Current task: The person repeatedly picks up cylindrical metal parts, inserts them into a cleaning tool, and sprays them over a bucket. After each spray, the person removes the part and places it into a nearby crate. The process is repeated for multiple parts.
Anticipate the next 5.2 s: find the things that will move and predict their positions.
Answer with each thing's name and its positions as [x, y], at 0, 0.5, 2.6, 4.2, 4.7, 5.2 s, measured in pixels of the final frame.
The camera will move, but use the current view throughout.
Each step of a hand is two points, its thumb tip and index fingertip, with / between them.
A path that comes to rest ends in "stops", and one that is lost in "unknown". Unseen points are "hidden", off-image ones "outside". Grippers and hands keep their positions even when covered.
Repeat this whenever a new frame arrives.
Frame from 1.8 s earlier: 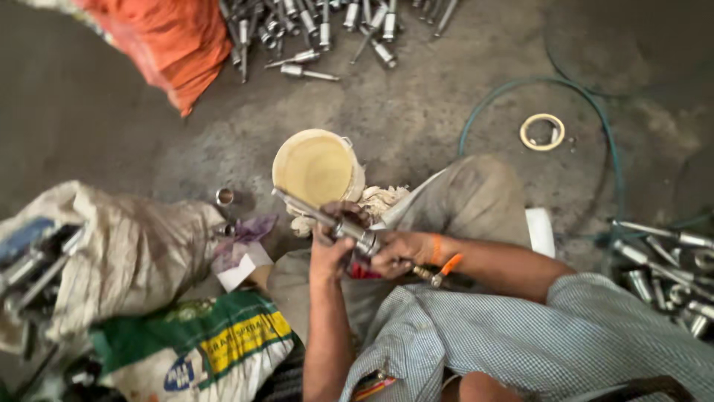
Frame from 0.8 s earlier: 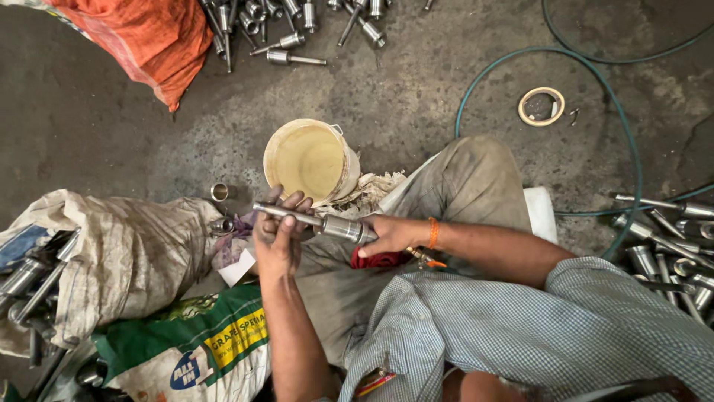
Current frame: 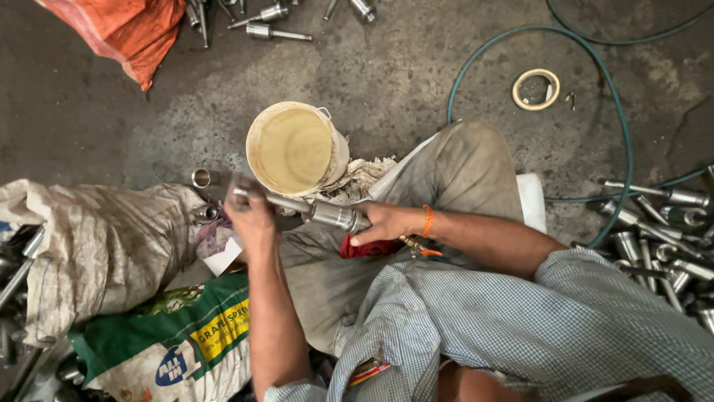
air nozzle tool with orange valve and hose: [382, 228] [381, 210] [383, 201] [351, 241] [356, 231] [362, 223]
steel cylindrical part with shaft: [301, 207] [304, 171] hidden hidden hidden hidden
steel cylindrical part with shaft: hidden hidden hidden hidden [274, 231] [278, 209]
left hand: [269, 186]/[250, 181] [277, 130]/[266, 147] outside unknown
right hand: [355, 244]/[339, 216] [360, 227]/[347, 203] [370, 203]/[372, 199] [326, 258]/[317, 223] [346, 248]/[336, 215] [346, 242]/[331, 210]

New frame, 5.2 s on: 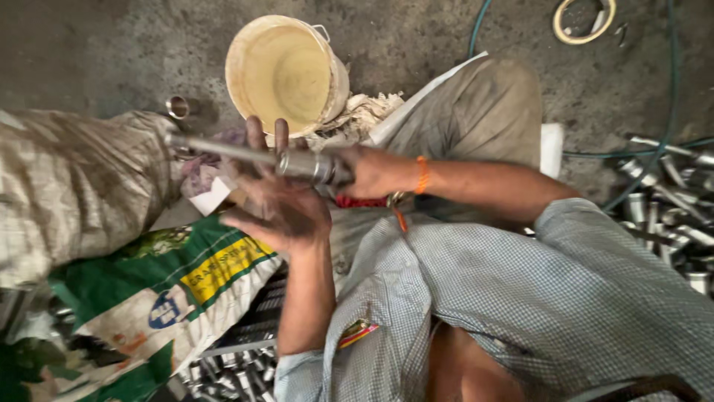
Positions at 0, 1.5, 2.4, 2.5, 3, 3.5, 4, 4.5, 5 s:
air nozzle tool with orange valve and hose: [357, 176] [373, 163] [411, 147] [413, 141] [399, 155] [369, 140] [354, 131] [343, 127] [347, 118]
steel cylindrical part with shaft: [266, 159] [292, 124] [361, 47] [355, 64] [338, 102] [308, 98] [297, 91] [290, 87] [290, 82]
left hand: [231, 217]/[219, 151] [280, 172]/[255, 146] [395, 163]/[388, 158] [377, 150]/[375, 139] [358, 122]/[388, 132] [335, 108]/[366, 110] [320, 100]/[358, 100] [314, 98]/[355, 93] [296, 100]/[351, 78]
right hand: [339, 196]/[324, 160] [349, 180]/[342, 159] [383, 135]/[390, 127] [392, 145]/[397, 142] [415, 147]/[411, 147] [384, 168]/[360, 133] [367, 160]/[340, 123] [355, 162]/[326, 121] [360, 153]/[345, 108]

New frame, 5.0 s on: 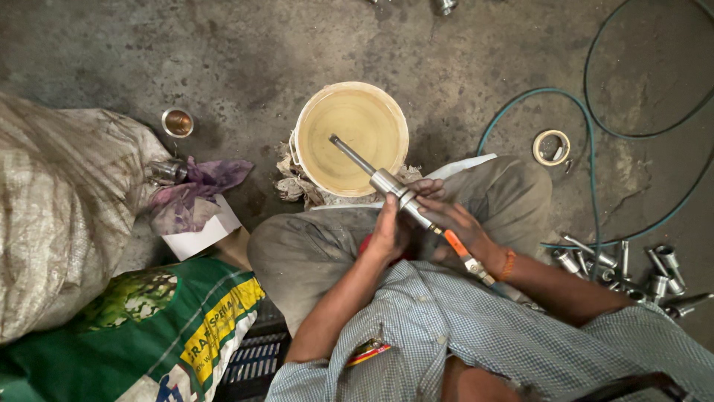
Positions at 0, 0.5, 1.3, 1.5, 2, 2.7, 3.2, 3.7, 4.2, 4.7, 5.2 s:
air nozzle tool with orange valve and hose: [426, 221] [438, 205] [452, 196] [456, 193] [461, 191] [431, 175] [404, 164] [392, 154] [426, 169] [414, 197] [433, 216]
steel cylindrical part with shaft: [370, 172] [376, 167] [384, 162] [387, 160] [390, 161] [362, 151] [344, 143] [338, 137] [356, 142] [353, 146] [371, 145]
left hand: [388, 197]/[428, 184] [398, 199]/[420, 178] [414, 195]/[408, 180] [417, 191]/[412, 181] [419, 189]/[413, 181] [421, 186]/[415, 180] [418, 188]/[417, 176] [414, 182]/[412, 170] [381, 186]/[412, 165] [376, 146]/[389, 157] [416, 194]/[424, 188]
right hand: [432, 255]/[422, 210] [470, 219]/[435, 193] [487, 191]/[440, 185] [490, 188]/[437, 187] [496, 182]/[436, 190] [468, 168]/[431, 165] [431, 157]/[406, 155] [415, 150]/[390, 151] [461, 173]/[425, 160] [444, 214]/[443, 198] [459, 215]/[418, 208]

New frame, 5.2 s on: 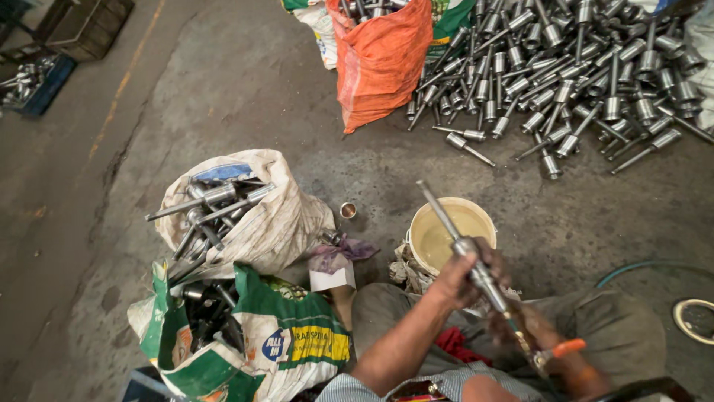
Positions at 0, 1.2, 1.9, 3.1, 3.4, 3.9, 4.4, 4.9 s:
air nozzle tool with orange valve and hose: [500, 304] [516, 354] [521, 367] [518, 369] [522, 370] [522, 372] [532, 343] [529, 337]
steel cylindrical part with shaft: [455, 234] [472, 286] [470, 299] [470, 296] [476, 296] [481, 293] [531, 190] hidden
left hand: [473, 258]/[485, 264] [490, 311]/[484, 281] [466, 285]/[460, 270] [473, 273]/[459, 261] [473, 270]/[467, 254] [484, 263]/[478, 251] [521, 170]/[522, 171] [497, 167]/[496, 153]
right hand: [533, 322]/[498, 314] [491, 346]/[488, 335] [493, 366]/[486, 354] [494, 372]/[486, 361] [496, 373]/[488, 360] [498, 373]/[489, 357] [515, 352]/[502, 323] [511, 344]/[500, 314]

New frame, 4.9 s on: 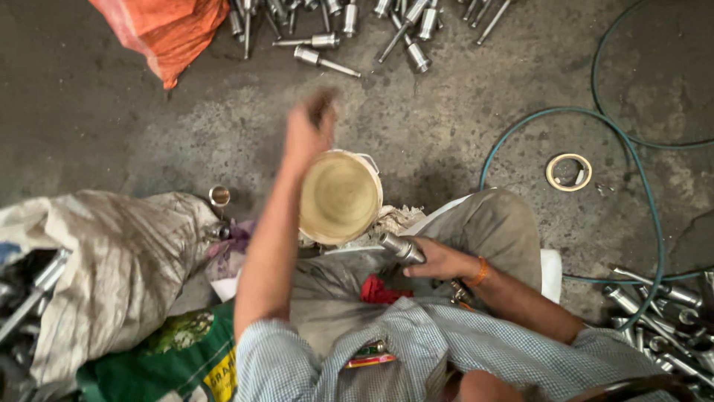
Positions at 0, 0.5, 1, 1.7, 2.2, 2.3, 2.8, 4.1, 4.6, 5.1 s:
air nozzle tool with orange valve and hose: [422, 259] [456, 224] [465, 239] [438, 275] [414, 330] [417, 340] [429, 335] [438, 336] [459, 316] [454, 263]
steel cylindrical part with shaft: hidden hidden hidden outside outside [299, 353] [346, 345] [353, 329] [384, 274] [463, 175]
left hand: [331, 101]/[324, 82] outside outside outside outside [268, 370]/[261, 360] [317, 353]/[310, 332] [296, 333]/[283, 312] [348, 288]/[390, 228] [469, 356]/[463, 329]
right hand: [407, 275]/[394, 246] [446, 232]/[458, 237] [449, 222]/[454, 228] [424, 279]/[426, 269] [402, 347]/[394, 314] [407, 354]/[397, 324] [412, 359]/[407, 338] [415, 355]/[403, 339] [431, 322]/[423, 292] [443, 245]/[443, 238]

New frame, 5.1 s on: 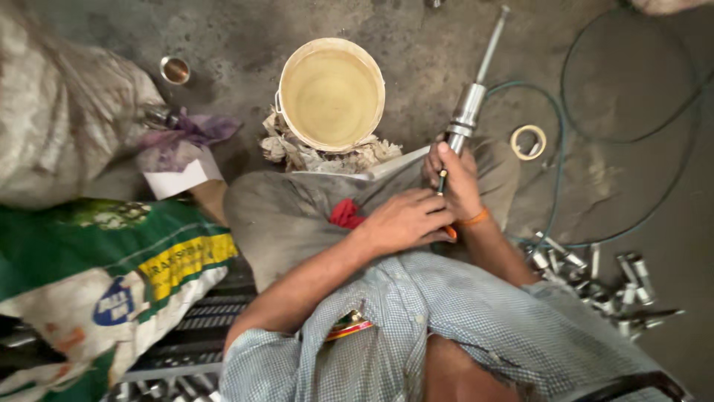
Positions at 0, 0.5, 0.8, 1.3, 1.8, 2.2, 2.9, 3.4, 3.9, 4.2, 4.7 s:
air nozzle tool with orange valve and hose: [450, 162] [455, 185] [409, 197] [393, 185] [390, 180] [392, 171] [409, 148] [406, 140] [392, 125] [382, 119] [371, 114]
steel cylindrical part with shaft: [479, 83] [446, 102] [375, 134] [350, 128] [345, 126] [344, 121] [350, 110] [345, 109] [334, 99] [327, 96] [319, 93]
left hand: [446, 242]/[447, 217] [431, 184]/[421, 174] [396, 160]/[413, 170] [370, 143]/[389, 160] [362, 139]/[386, 155] [359, 138]/[391, 146] [373, 146]/[393, 133] [372, 152]/[388, 137] [373, 163]/[377, 154] [380, 167]/[381, 154] [382, 170]/[384, 150]
right hand: [441, 148]/[440, 145] [439, 179]/[437, 175] [406, 194]/[401, 206] [396, 211]/[394, 177] [395, 212]/[386, 172] [404, 205]/[394, 162] [445, 156]/[408, 142] [449, 146]/[408, 137] [426, 124]/[398, 119] [409, 117]/[388, 114] [394, 111]/[376, 110]

